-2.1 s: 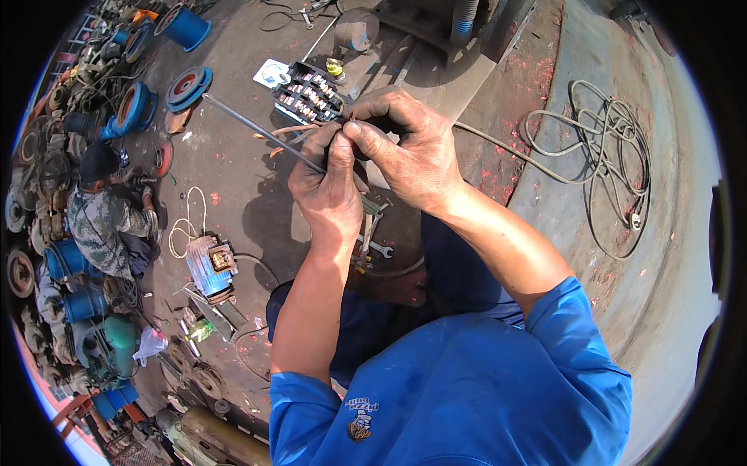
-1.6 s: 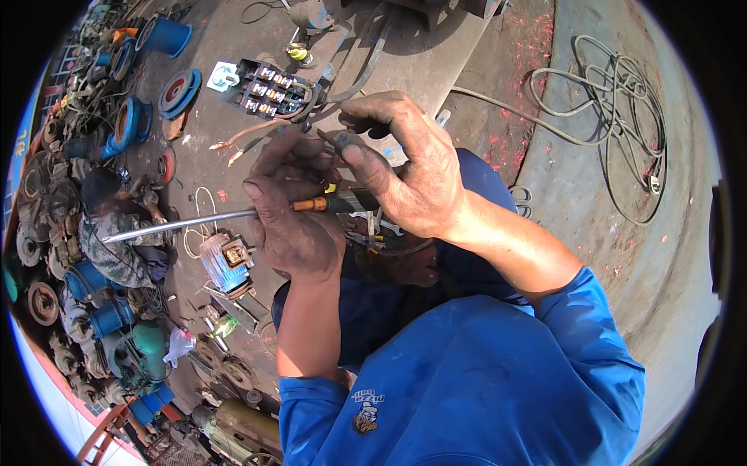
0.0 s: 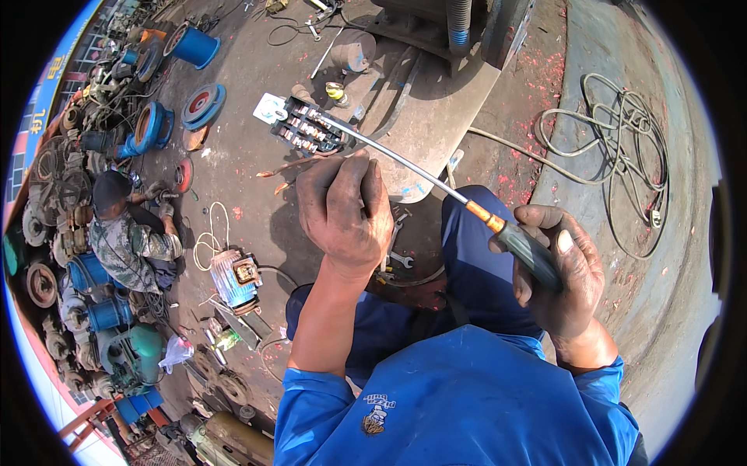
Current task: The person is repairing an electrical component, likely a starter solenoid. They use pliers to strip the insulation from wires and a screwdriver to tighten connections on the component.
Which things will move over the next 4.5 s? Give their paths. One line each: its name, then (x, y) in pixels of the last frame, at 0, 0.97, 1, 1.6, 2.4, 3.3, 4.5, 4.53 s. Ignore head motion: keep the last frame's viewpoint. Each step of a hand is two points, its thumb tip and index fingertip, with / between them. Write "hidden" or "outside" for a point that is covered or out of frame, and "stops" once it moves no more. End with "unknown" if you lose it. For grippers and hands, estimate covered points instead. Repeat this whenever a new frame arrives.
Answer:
long screwdriver with green and orange handle: (453, 195) (453, 184) (453, 186) (459, 185) (489, 203) hidden hidden hidden
grey power cable with stripped copper ends: (338, 165) (384, 202) (385, 203) (383, 207) (378, 237) (370, 221) (378, 212) (379, 211)
left hand: (372, 160)/(362, 152) (350, 155)/(347, 156) (352, 155)/(348, 158) (343, 153)/(344, 167) (353, 149)/(341, 161) (351, 166)/(350, 154) (344, 160)/(340, 148) (343, 160)/(340, 147)
right hand: (563, 239)/(527, 217) (546, 278)/(577, 213) (542, 281)/(580, 221) (556, 253)/(577, 213) (572, 294)/(617, 279) (355, 145)/(354, 132) (350, 135)/(339, 119) (349, 135)/(340, 118)

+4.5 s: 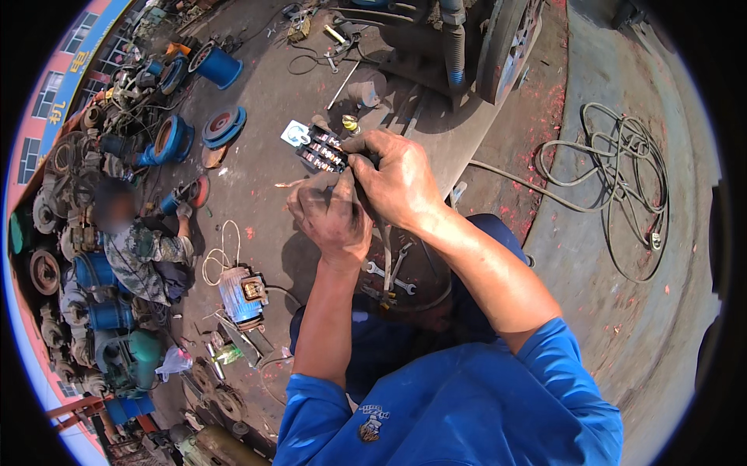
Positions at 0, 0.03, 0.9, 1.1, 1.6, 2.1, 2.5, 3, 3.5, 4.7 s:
long screwdriver with green and orange handle: hidden hidden (427, 235) (427, 235) (510, 190) (467, 198) (466, 198) (468, 196) (467, 197) (462, 187)
grey power cable with stripped copper ends: (382, 227) (382, 226) (379, 257) (380, 262) (378, 236) (378, 232) (377, 231) (378, 229) (378, 229) (382, 224)
right hand: (360, 160)/(352, 145) (360, 159)/(353, 145) (367, 158)/(371, 153) (372, 165)/(368, 149) (539, 215)/(570, 194) (526, 268)/(562, 249) (527, 265)/(564, 244) (530, 255)/(559, 237) (530, 259)/(559, 241) (545, 246)/(561, 204)

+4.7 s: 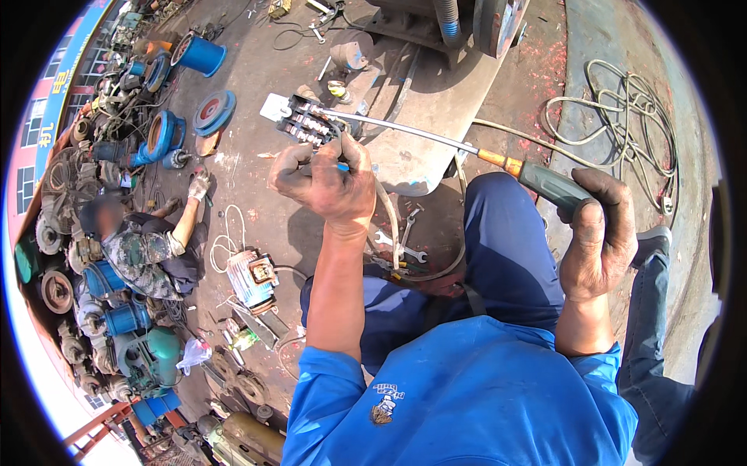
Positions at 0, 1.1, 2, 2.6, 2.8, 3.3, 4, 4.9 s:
long screwdriver with green and orange handle: (469, 149) (475, 143) (470, 156) (470, 150) (469, 160) (449, 178) (436, 192) (440, 193)
grey power cable with stripped copper ends: (383, 196) (384, 198) (384, 195) (386, 200) (386, 198) (385, 190) (395, 187) (390, 184)
left hand: (343, 142)/(340, 149) (345, 138)/(347, 148) (345, 147)/(348, 151) (339, 138)/(346, 142) (332, 139)/(341, 141) (341, 124)/(336, 135) stops
right hand: (570, 217)/(584, 167) (562, 202)/(590, 157) (560, 220)/(585, 182) (561, 207)/(584, 177) (553, 228)/(580, 195) (530, 244)/(566, 224) (534, 260)/(556, 224) (523, 252)/(554, 226)

